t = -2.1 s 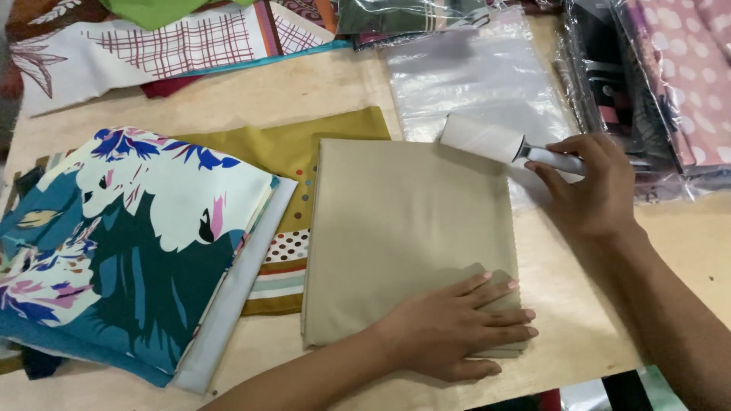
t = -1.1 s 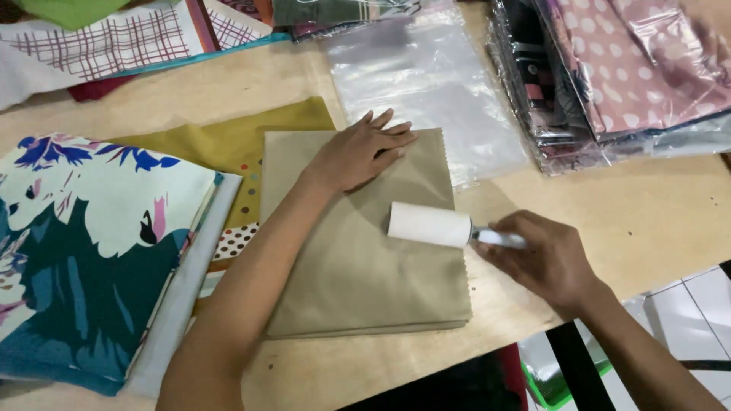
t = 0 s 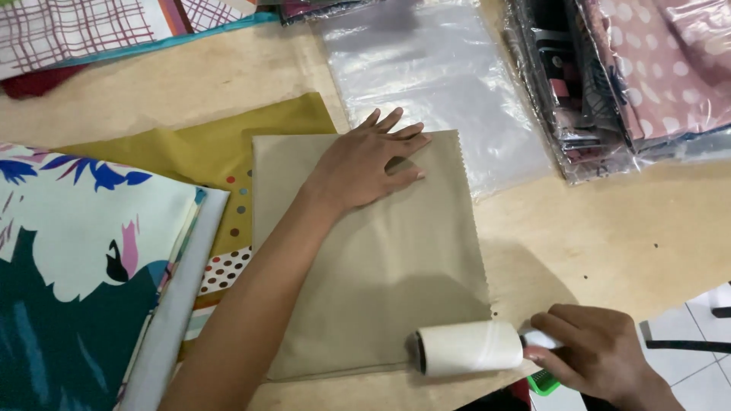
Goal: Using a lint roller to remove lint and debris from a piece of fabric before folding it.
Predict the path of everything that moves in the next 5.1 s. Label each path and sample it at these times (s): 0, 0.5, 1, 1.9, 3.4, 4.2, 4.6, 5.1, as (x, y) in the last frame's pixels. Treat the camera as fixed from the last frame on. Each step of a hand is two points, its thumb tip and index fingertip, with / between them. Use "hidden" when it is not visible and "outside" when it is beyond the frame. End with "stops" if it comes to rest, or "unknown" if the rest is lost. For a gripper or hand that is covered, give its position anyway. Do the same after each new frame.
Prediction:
white lint roller: (491, 346) (488, 262) (498, 309) (474, 275) (474, 319) (474, 324) (477, 334) (479, 326)
right hand: (527, 348)/(534, 330) (521, 279)/(534, 273) (532, 318)/(534, 301) (509, 290)/(518, 280) (508, 320)/(522, 301) (511, 324)/(522, 304) stops

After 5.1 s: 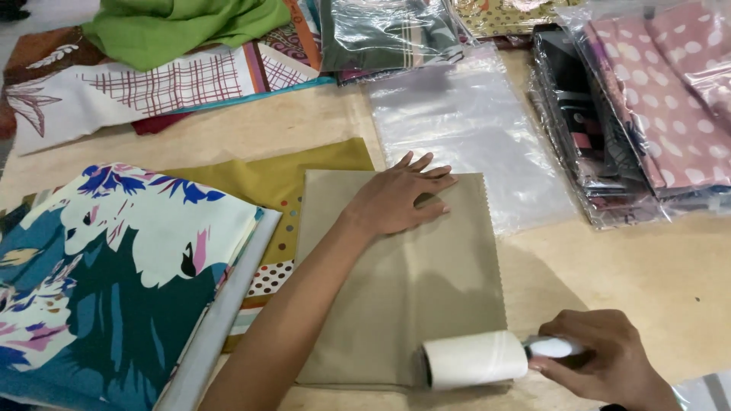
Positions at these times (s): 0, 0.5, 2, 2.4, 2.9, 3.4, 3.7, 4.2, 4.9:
white lint roller: (495, 356) (505, 366) (414, 252) (353, 174) (376, 131) (361, 151) (347, 186) (344, 201) (348, 165)
left hand: (448, 207)/(458, 177) (447, 205)/(457, 177) (465, 395)/(504, 386) (463, 390)/(499, 376) (369, 289)/(351, 233) (351, 301)/(317, 241) (358, 298)/(310, 237) (361, 300)/(314, 233) (360, 299)/(319, 229)
right hand: (530, 360)/(542, 339) (557, 328)/(557, 344) (462, 284)/(462, 259) (388, 192)/(396, 172) (405, 161)/(418, 161) (392, 177)/(403, 165) (392, 193)/(395, 179) (385, 203)/(388, 186) (389, 182)/(393, 161)

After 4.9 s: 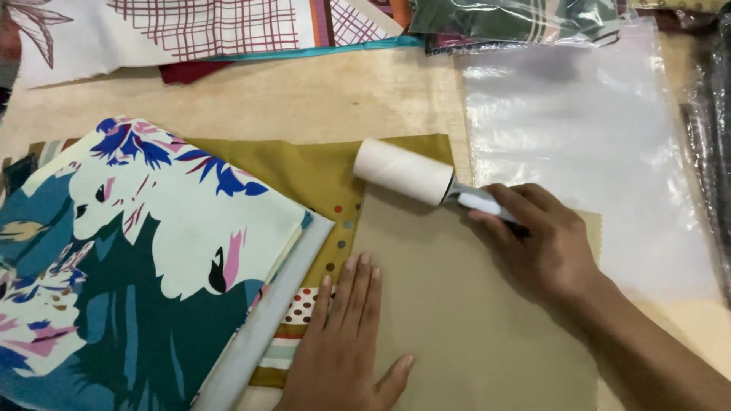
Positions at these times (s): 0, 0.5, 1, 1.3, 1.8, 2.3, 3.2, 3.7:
white lint roller: (425, 182) (428, 184) (423, 225) (481, 170) (444, 332) outside (480, 390) outside
left hand: (413, 358)/(379, 270) (411, 359)/(380, 285) (412, 365)/(381, 292) (412, 376)/(379, 294) (402, 237)/(418, 208) (390, 224)/(411, 193) stops
right hand: (478, 220)/(487, 188) (478, 221)/(485, 199) (486, 252)/(488, 217) (533, 212)/(546, 193) (519, 380)/(508, 340) outside outside/(557, 391) outside

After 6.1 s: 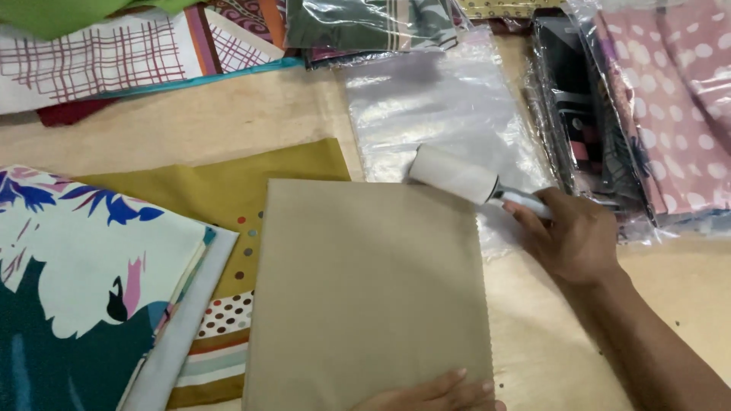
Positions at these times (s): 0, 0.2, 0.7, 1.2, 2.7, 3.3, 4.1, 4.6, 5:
white lint roller: (473, 183) (480, 191) (489, 188) (483, 187) (466, 216) (510, 184) outside (474, 371) (498, 343)
left hand: outside/(498, 409) outside outside outside outside (424, 343)/(467, 319) (426, 230)/(442, 197) stops
right hand: (509, 209)/(543, 216) (523, 215)/(538, 211) (527, 211)/(538, 203) (520, 216)/(531, 211) (504, 233)/(510, 221) (557, 214)/(587, 188) outside/(542, 389) (533, 391)/(527, 349) (552, 383)/(552, 345)

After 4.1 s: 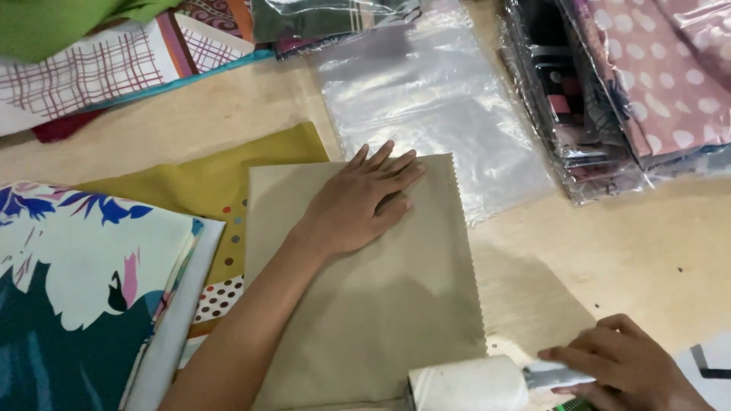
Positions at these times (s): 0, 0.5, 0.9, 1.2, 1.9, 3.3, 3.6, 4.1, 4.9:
white lint roller: (493, 382) (472, 336) (495, 307) (498, 395) (334, 290) (334, 231) (325, 272) (349, 289) (426, 290)
left hand: (408, 201)/(423, 167) (409, 202)/(422, 166) (410, 206)/(425, 169) (411, 208)/(423, 171) outside/(470, 382) (200, 205)/(203, 163) (247, 222)/(263, 193) stops
right hand: (566, 381)/(546, 349) (533, 350)/(523, 309) (553, 341)/(550, 304) (568, 401)/(544, 365) (395, 296)/(375, 270) (401, 259)/(385, 224) (394, 304)/(374, 278) (417, 307)/(398, 281) (490, 317)/(474, 285)

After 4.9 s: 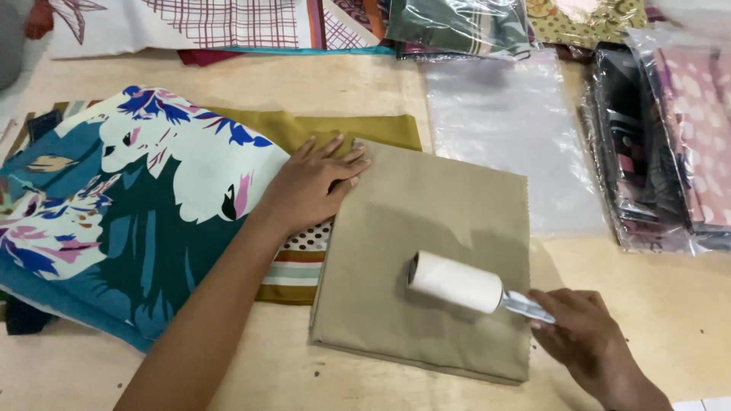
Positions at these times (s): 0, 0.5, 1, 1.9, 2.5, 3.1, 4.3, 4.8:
white lint roller: (476, 290) (498, 307) (443, 245) (364, 361) (359, 378) (371, 373) (427, 291) (451, 293)
right hand: (532, 328)/(526, 296) (546, 347)/(543, 325) (496, 299)/(490, 263) (432, 365)/(417, 342) (429, 382)/(410, 357) (447, 384)/(427, 354) (480, 338)/(471, 299) (502, 336)/(496, 306)

